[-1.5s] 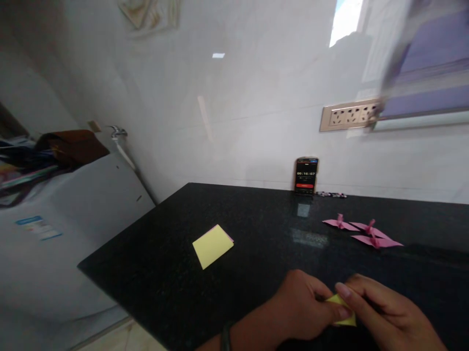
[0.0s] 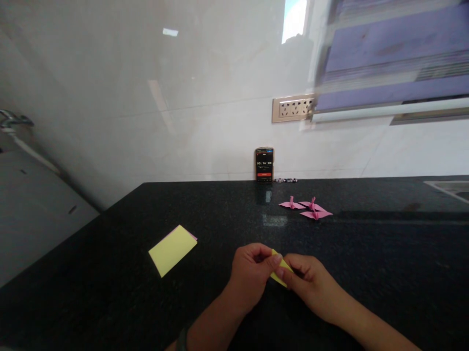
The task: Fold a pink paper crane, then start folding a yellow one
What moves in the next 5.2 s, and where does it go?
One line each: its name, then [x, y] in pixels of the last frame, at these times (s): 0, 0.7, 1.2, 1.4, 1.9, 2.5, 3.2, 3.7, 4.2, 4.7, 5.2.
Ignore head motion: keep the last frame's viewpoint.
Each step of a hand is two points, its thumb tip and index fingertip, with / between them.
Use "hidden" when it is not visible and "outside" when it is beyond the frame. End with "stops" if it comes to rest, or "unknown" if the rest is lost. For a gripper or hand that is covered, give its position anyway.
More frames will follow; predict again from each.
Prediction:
folded yellow origami paper: [281, 267] [281, 256] [277, 257] [274, 265] [274, 260] [276, 257] [287, 248] [284, 261] [283, 263] [286, 273] [285, 262]
left hand: [281, 257]/[279, 262] [277, 255]/[276, 269] [276, 250]/[277, 258] [272, 245]/[275, 248] [267, 241]/[269, 248] [272, 245]/[278, 246] [282, 257]/[278, 259] [285, 260]/[286, 257] [284, 259]/[284, 254] [285, 263]/[281, 261] [282, 255]/[284, 260]
right hand: [277, 268]/[290, 287] [285, 255]/[289, 277] [284, 257]/[287, 274] [282, 259]/[283, 277] [279, 267]/[281, 275] [282, 257]/[282, 268] [290, 248]/[289, 254] [285, 256]/[284, 261] [284, 260]/[283, 259] [287, 261]/[286, 263] [290, 257]/[285, 252]

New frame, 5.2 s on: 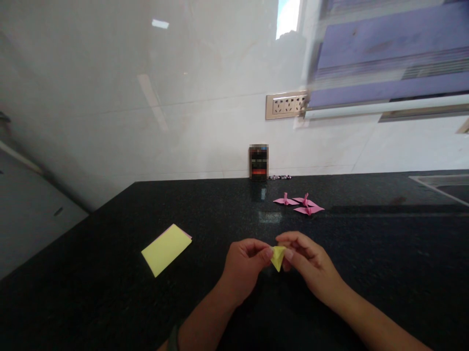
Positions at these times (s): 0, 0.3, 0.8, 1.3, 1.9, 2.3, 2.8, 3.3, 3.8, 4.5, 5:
folded yellow origami paper: [278, 256] [277, 258] [277, 263] [274, 257] [275, 250] [272, 249] [274, 264] [278, 252] [276, 255] [278, 261] [277, 252]
left hand: [274, 250]/[277, 254] [273, 251]/[276, 254] [274, 252]/[276, 260] [279, 257]/[278, 271] [272, 247]/[275, 253] [268, 242]/[272, 254] [281, 263]/[282, 269] [274, 248]/[279, 245] [275, 251]/[277, 245] [275, 253]/[276, 248] [274, 251]/[276, 252]
right hand: [282, 251]/[278, 247] [278, 252]/[277, 257] [279, 254]/[279, 261] [279, 252]/[279, 261] [279, 249]/[281, 256] [279, 254]/[278, 236] [280, 260]/[277, 259] [280, 248]/[281, 252] [278, 251]/[275, 250] [283, 253]/[281, 257] [280, 252]/[276, 246]

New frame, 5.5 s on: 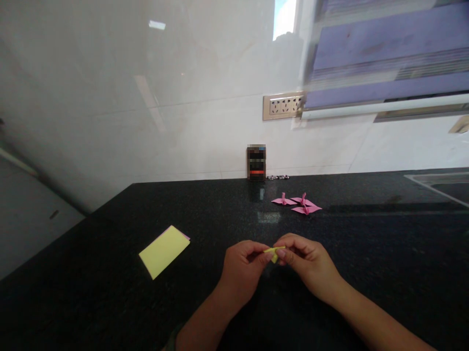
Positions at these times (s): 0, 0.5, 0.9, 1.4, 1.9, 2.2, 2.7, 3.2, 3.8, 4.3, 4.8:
folded yellow origami paper: [275, 253] [275, 253] [274, 255] [275, 261] [275, 262] [273, 265] [271, 266] [269, 255] [272, 264] stops
right hand: [278, 252]/[276, 255] [279, 245]/[277, 248] [276, 257]/[271, 248] [280, 252]/[273, 252] [281, 254]/[271, 254] [283, 261]/[266, 252] [280, 266]/[262, 257] [277, 250]/[276, 256] [277, 254]/[278, 264] [277, 251]/[277, 259] [278, 250]/[279, 266]

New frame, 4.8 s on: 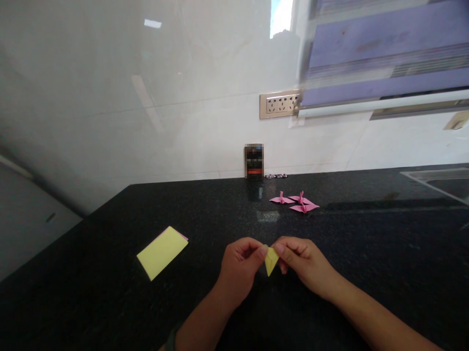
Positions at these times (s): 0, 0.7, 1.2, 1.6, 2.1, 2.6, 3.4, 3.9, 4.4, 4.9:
folded yellow origami paper: [270, 259] [271, 247] [263, 253] [269, 240] [270, 246] [270, 249] [271, 249] [273, 249] [275, 247] [277, 247]
left hand: [266, 248]/[268, 256] [267, 252]/[270, 257] [260, 239]/[262, 249] [269, 253]/[271, 247] [270, 253]/[270, 256] [268, 256]/[269, 260] [266, 257]/[267, 259] [270, 253]/[271, 258] [266, 245]/[267, 242] [277, 257]/[280, 248]
right hand: [275, 248]/[276, 264] [277, 244]/[271, 236] [265, 265]/[265, 268] [272, 247]/[270, 256] [274, 246]/[272, 242] [277, 245]/[272, 241] [280, 243]/[273, 236] [281, 248]/[274, 234] [281, 242]/[275, 231] [279, 243]/[277, 240]

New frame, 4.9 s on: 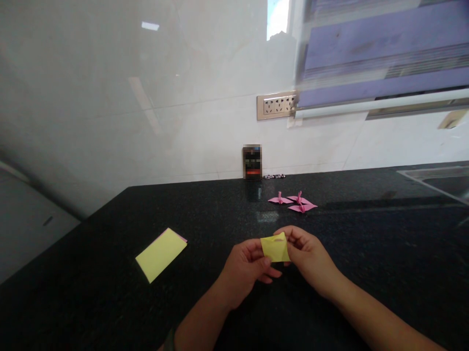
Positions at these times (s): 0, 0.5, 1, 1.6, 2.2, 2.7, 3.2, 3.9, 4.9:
folded yellow origami paper: [275, 248] [275, 249] [275, 260] [280, 256] [277, 262] [280, 258] [279, 256] [279, 253] [279, 259]
left hand: [275, 257]/[278, 248] [274, 255]/[277, 251] [275, 255]/[277, 251] [266, 243]/[277, 252] [266, 243]/[278, 248] [267, 246]/[274, 250] [266, 244]/[278, 252] [267, 243]/[278, 251] [275, 250]/[277, 257]
right hand: [278, 243]/[276, 240] [272, 250]/[273, 241] [270, 255]/[270, 247] [271, 250]/[270, 249] [270, 262]/[264, 246] [272, 251]/[271, 246] [273, 248]/[272, 248] [275, 248]/[271, 247] [278, 241]/[275, 249]

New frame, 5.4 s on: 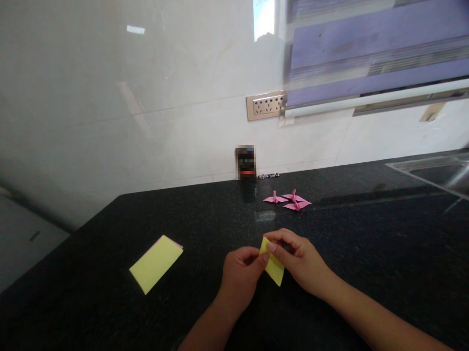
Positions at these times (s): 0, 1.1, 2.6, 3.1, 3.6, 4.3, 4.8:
folded yellow origami paper: [273, 261] [259, 250] [259, 254] [255, 250] [257, 254] [265, 250] [265, 256]
left hand: [268, 255]/[271, 260] [254, 245]/[255, 253] [262, 249]/[267, 249] [258, 245]/[265, 245] [257, 244]/[261, 247] [264, 249]/[262, 243] [264, 248]/[267, 247]
right hand: [269, 246]/[265, 243] [266, 274]/[258, 256] [271, 251]/[268, 254] [270, 261]/[257, 249] [268, 263]/[259, 253] [270, 244]/[272, 249] [271, 244]/[267, 247]

